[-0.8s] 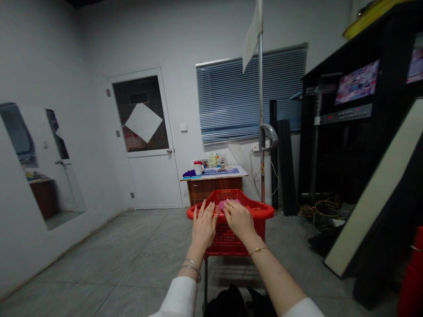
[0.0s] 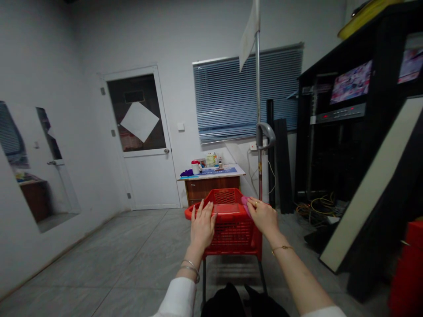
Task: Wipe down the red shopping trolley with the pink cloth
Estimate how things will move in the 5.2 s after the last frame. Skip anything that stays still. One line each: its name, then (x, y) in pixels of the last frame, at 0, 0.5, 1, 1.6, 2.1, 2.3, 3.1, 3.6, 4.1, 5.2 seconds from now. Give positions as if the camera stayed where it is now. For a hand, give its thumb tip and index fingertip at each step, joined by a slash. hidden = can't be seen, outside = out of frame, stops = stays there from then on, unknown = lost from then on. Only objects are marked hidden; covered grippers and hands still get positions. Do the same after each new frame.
red shopping trolley: (230, 227) (230, 227) (230, 226) (230, 227) (229, 227) (229, 228) (235, 229) (246, 233) (254, 237) (266, 243)
pink cloth: (245, 203) (243, 203) (240, 203) (245, 203) (239, 203) (246, 204) (243, 218) (218, 196) (210, 192) (210, 182)
left hand: (214, 215)/(214, 204) (214, 215)/(214, 204) (214, 215)/(215, 204) (215, 215)/(215, 204) (214, 215)/(214, 205) (213, 215)/(214, 205) (219, 218)/(217, 206) (204, 230)/(201, 214) (197, 220)/(201, 207) (202, 220)/(200, 206)
right hand: (249, 203)/(246, 202) (247, 203)/(243, 201) (242, 204)/(239, 202) (248, 203)/(244, 201) (241, 203)/(238, 202) (250, 203)/(249, 205) (256, 211)/(252, 206) (209, 203)/(223, 184) (208, 199)/(216, 182) (207, 196)/(202, 180)

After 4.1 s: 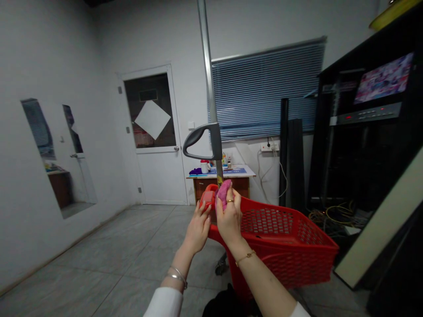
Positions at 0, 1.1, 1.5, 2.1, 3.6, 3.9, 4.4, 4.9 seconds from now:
red shopping trolley: (268, 241) (281, 248) (282, 249) (280, 249) (283, 250) (283, 248) (282, 250) (282, 252)
pink cloth: (224, 191) (223, 181) (223, 181) (222, 190) (222, 192) (219, 182) (220, 186) (221, 189)
right hand: (221, 198)/(230, 181) (220, 195)/(216, 178) (219, 195)/(214, 180) (221, 204)/(217, 188) (219, 202)/(220, 188) (216, 194)/(216, 180) (219, 197)/(217, 183) (219, 201)/(217, 187)

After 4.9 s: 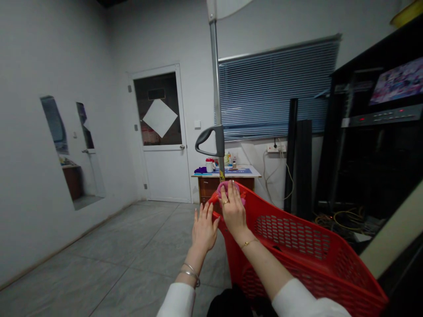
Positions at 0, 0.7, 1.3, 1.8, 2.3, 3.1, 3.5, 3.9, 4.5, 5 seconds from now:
pink cloth: (226, 188) (224, 185) (224, 171) (224, 169) (224, 172) (227, 207) (225, 190) (225, 171) (225, 186) (239, 223)
right hand: (224, 200)/(223, 186) (224, 195)/(222, 181) (221, 182)/(221, 167) (222, 181)/(221, 165) (222, 183)/(220, 169) (227, 214)/(224, 200) (225, 201)/(223, 186) (223, 184)/(221, 169) (227, 193)/(223, 179) (242, 229)/(240, 219)

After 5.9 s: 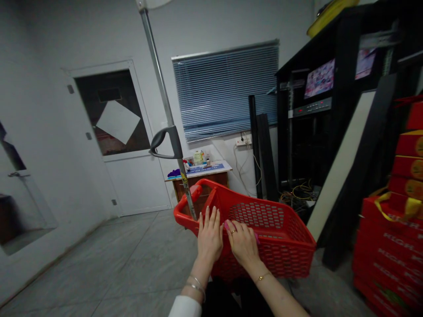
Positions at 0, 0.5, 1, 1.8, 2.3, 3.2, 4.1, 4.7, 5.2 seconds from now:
red shopping trolley: (246, 232) (243, 233) (241, 233) (239, 234) (239, 235) (233, 234) (227, 235) stops
pink cloth: (229, 226) (245, 230) (249, 232) (226, 228) (219, 228) (242, 232) (224, 231) (229, 231) (214, 228)
left hand: (220, 227)/(220, 212) (221, 226)/(221, 212) (215, 225)/(215, 213) (211, 224)/(211, 212) (210, 224)/(210, 212) (208, 224)/(207, 214) (203, 224)/(202, 213) stops
right hand: (229, 230)/(226, 221) (243, 232)/(242, 224) (247, 238)/(243, 228) (228, 237)/(223, 226) (221, 234)/(217, 223) (241, 239)/(238, 229) (227, 237)/(221, 228) (233, 237)/(227, 229) (217, 235)/(211, 226)

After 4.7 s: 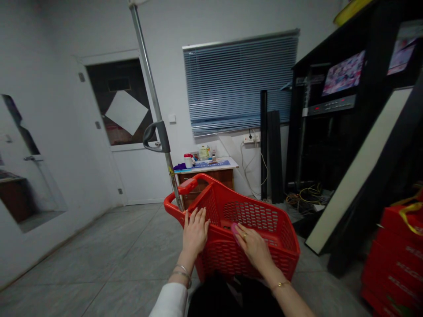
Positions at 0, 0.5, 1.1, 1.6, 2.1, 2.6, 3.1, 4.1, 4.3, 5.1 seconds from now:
pink cloth: (235, 229) (219, 225) (220, 225) (219, 224) (219, 224) (232, 227) (238, 228) (242, 228) (223, 224) (225, 225)
right hand: (239, 235)/(233, 226) (222, 232)/(216, 222) (223, 232)/(218, 222) (222, 231)/(216, 221) (221, 232)/(217, 222) (234, 232)/(230, 224) (241, 235)/(235, 225) (243, 235)/(239, 225) (225, 230)/(220, 220) (228, 230)/(223, 222)

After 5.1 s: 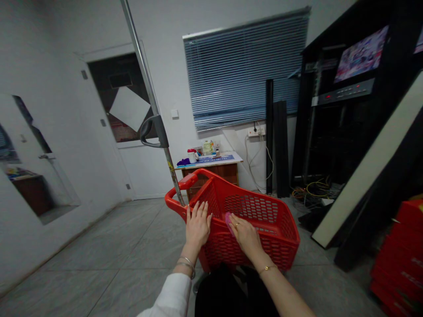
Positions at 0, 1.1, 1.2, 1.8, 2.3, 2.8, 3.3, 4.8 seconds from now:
pink cloth: (229, 218) (228, 217) (244, 221) (245, 220) (239, 218) (225, 215) (227, 216) (254, 222)
right hand: (232, 224)/(227, 216) (232, 223)/(227, 215) (247, 226)/(242, 218) (249, 227)/(245, 217) (241, 224)/(238, 216) (227, 220)/(224, 213) (228, 219)/(224, 214) (255, 223)/(250, 218)

